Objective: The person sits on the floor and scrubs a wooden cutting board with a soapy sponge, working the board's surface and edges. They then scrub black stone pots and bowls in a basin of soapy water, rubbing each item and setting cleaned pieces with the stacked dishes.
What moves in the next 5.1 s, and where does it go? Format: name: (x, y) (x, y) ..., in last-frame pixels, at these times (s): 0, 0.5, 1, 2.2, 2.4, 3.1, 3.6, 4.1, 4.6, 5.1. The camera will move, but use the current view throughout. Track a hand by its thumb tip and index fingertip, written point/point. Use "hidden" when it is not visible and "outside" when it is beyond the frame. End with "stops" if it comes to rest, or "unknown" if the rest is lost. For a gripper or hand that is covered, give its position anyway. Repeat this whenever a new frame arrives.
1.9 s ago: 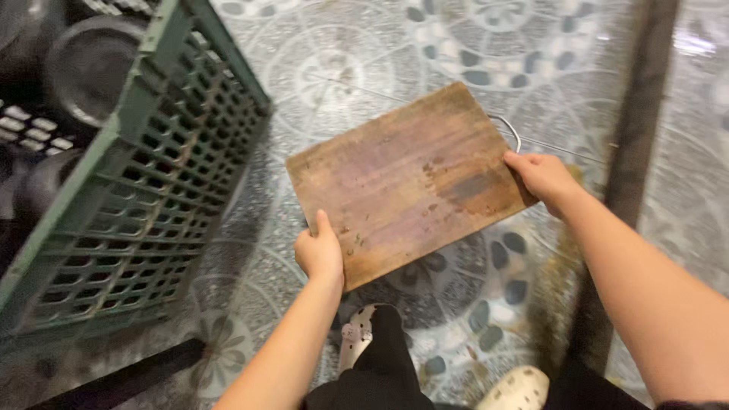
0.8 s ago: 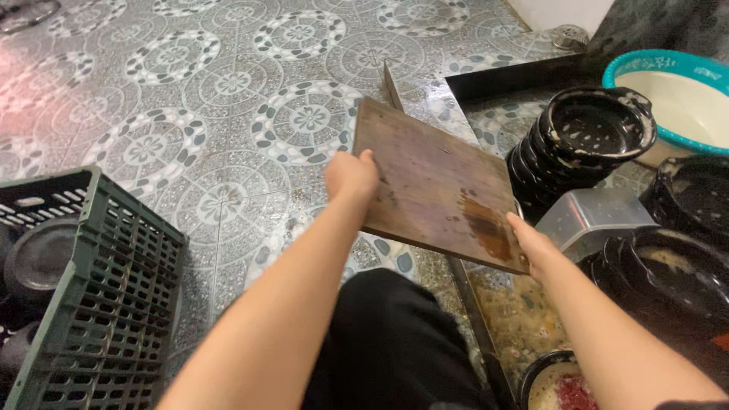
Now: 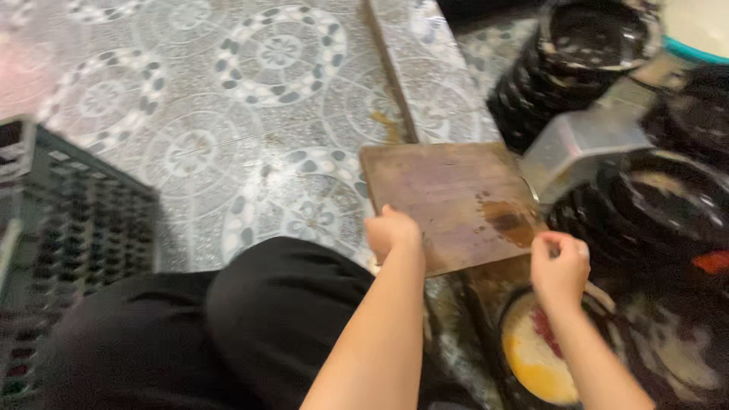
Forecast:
wooden cutting board with metal handle: (452, 205) (470, 220) (469, 222) (467, 219) (463, 219) (466, 218) (470, 228) (471, 226) (471, 231) (453, 232)
red scrubbing sponge: (544, 329) (537, 346) (488, 256) (418, 227) hidden hidden hidden hidden hidden hidden
left hand: (385, 207)/(381, 224) (409, 232)/(396, 250) (412, 229)/(397, 246) (397, 209)/(398, 233) (397, 213)/(399, 237) (391, 211)/(395, 231) (401, 219)/(394, 243) (423, 231)/(397, 236) (379, 222)/(390, 248) (373, 232)/(374, 247)
right hand: (537, 241)/(543, 241) (531, 340)/(533, 327) (497, 218)/(494, 224) (409, 246)/(407, 210) (462, 228)/(462, 207) (394, 226)/(386, 203) (433, 257)/(427, 228) (509, 200)/(513, 193) (380, 232)/(368, 198) (474, 173)/(475, 167)

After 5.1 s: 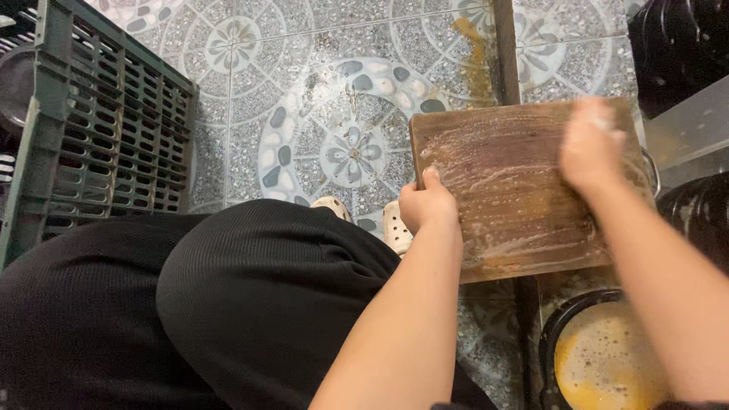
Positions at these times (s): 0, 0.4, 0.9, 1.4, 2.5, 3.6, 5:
wooden cutting board with metal handle: (533, 188) (534, 196) (535, 193) (545, 186) (546, 187) (554, 180) (558, 185)
red scrubbing sponge: hidden hidden hidden hidden hidden (436, 103) (495, 125)
left hand: (431, 171)/(427, 188) (428, 166)/(422, 185) (430, 161)/(422, 179) (441, 155)/(434, 171) (430, 157)/(434, 180) (416, 146)/(440, 151) (455, 141)/(451, 181)
right hand: (581, 115)/(583, 107) (609, 181)/(632, 158) (494, 214)/(497, 176) (593, 149)/(597, 151) (543, 134)/(551, 107) (428, 118)/(433, 81) (474, 164)/(484, 122)

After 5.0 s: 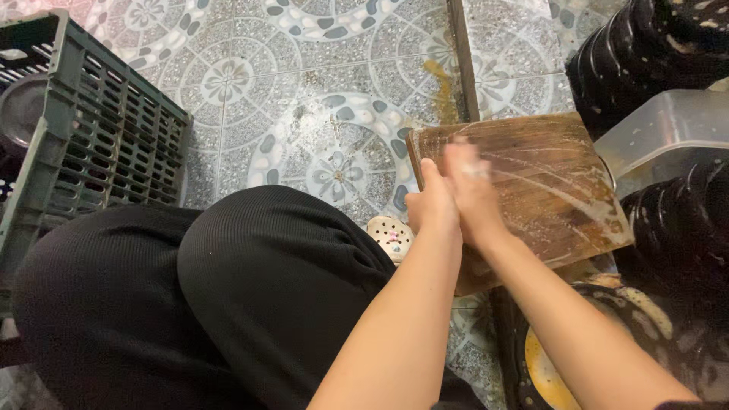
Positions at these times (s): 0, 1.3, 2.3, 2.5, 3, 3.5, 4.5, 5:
wooden cutting board with metal handle: (518, 196) (527, 196) (530, 195) (529, 198) (522, 198) (527, 194) (527, 212) (527, 214)
red scrubbing sponge: (460, 146) (664, 302) (610, 329) (594, 321) (595, 224) (504, 157) (489, 178) (533, 136)
left hand: (426, 159)/(426, 197) (449, 186)/(439, 198) (459, 177)/(449, 195) (459, 177)/(450, 195) (451, 184)/(440, 201) (454, 185)/(433, 193) (446, 189)/(425, 195) (444, 196)/(424, 202)
right hand: (444, 180)/(451, 144) (685, 285)/(689, 284) (595, 315)/(613, 321) (580, 331)/(606, 311) (612, 210)/(615, 225) (485, 183)/(484, 159) (485, 193)/(491, 170) (535, 142)/(537, 131)

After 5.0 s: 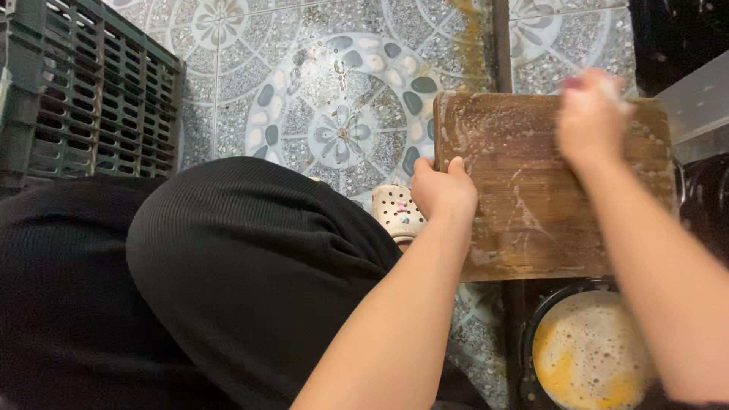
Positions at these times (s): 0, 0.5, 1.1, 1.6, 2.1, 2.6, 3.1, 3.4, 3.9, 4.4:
wooden cutting board with metal handle: (555, 186) (554, 185) (557, 182) (577, 162) (600, 169) (639, 122) outside outside outside outside
red scrubbing sponge: (576, 88) (646, 122) (452, 108) (496, 151) (566, 219) (678, 195) outside hidden hidden hidden
left hand: (458, 160)/(435, 165) (455, 156)/(439, 165) (419, 129)/(443, 155) (484, 115)/(468, 142) (533, 106)/(502, 134) (651, 81)/(593, 103) (612, 141)/(593, 159) (676, 231)/(655, 162) (687, 167)/(617, 150) (706, 112)/(687, 89)
right hand: (577, 95)/(582, 81) (653, 127)/(653, 128) (449, 135)/(447, 91) (496, 177)/(506, 125) (504, 285)/(557, 181) (640, 230)/(682, 175) outside outside outside outside

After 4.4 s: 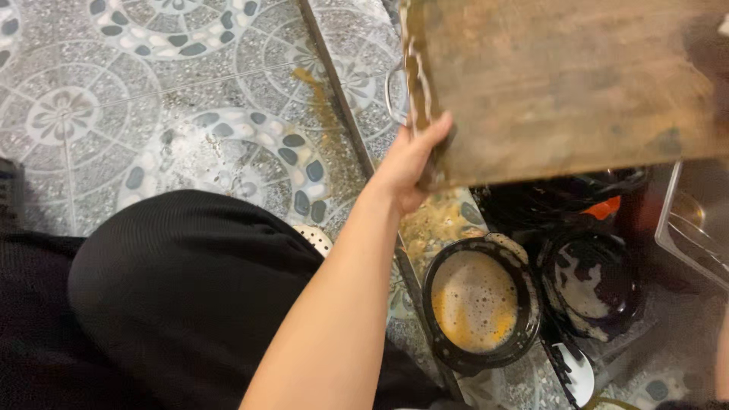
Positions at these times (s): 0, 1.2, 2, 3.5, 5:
wooden cutting board with metal handle: (575, 82) (392, 127) (407, 156) (406, 166) (401, 165)
red scrubbing sponge: hidden (468, 283) (477, 218) (371, 112) (442, 142)
left hand: (448, 117)/(441, 109) (368, 132)/(327, 121) (340, 144)/(345, 162) (319, 142)/(344, 179) (318, 142)/(348, 180)
right hand: (719, 59)/(691, 67) (468, 300)/(468, 267) (491, 200)/(480, 208) (368, 117)/(368, 100) (437, 140)/(440, 132)

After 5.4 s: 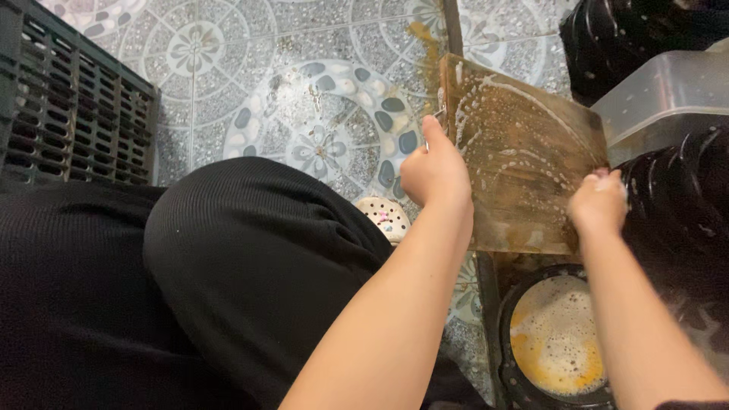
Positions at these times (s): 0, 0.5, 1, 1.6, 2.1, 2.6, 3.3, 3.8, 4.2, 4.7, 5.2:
red scrubbing sponge: (599, 178) (460, 117) (542, 92) (594, 126) (476, 85) (493, 78) (484, 144) (536, 193) (466, 73) (528, 102) (598, 180)
left hand: (427, 117)/(452, 161) (424, 119)/(446, 163) (424, 120)/(441, 162) (422, 121)/(442, 165) (420, 123)/(438, 162) (415, 124)/(436, 167) (421, 112)/(443, 145) (424, 111)/(440, 151) (438, 105)/(456, 145) (437, 108)/(463, 152) (434, 114)/(458, 157)
right hand: (595, 176)/(618, 170) (458, 127)/(465, 96) (540, 87)/(546, 72) (590, 124)/(599, 131) (472, 105)/(479, 74) (494, 79)/(495, 70) (456, 173)/(448, 130) (538, 193)/(541, 166) (464, 75)/(470, 54) (532, 94)/(526, 98) (602, 172)/(594, 176)

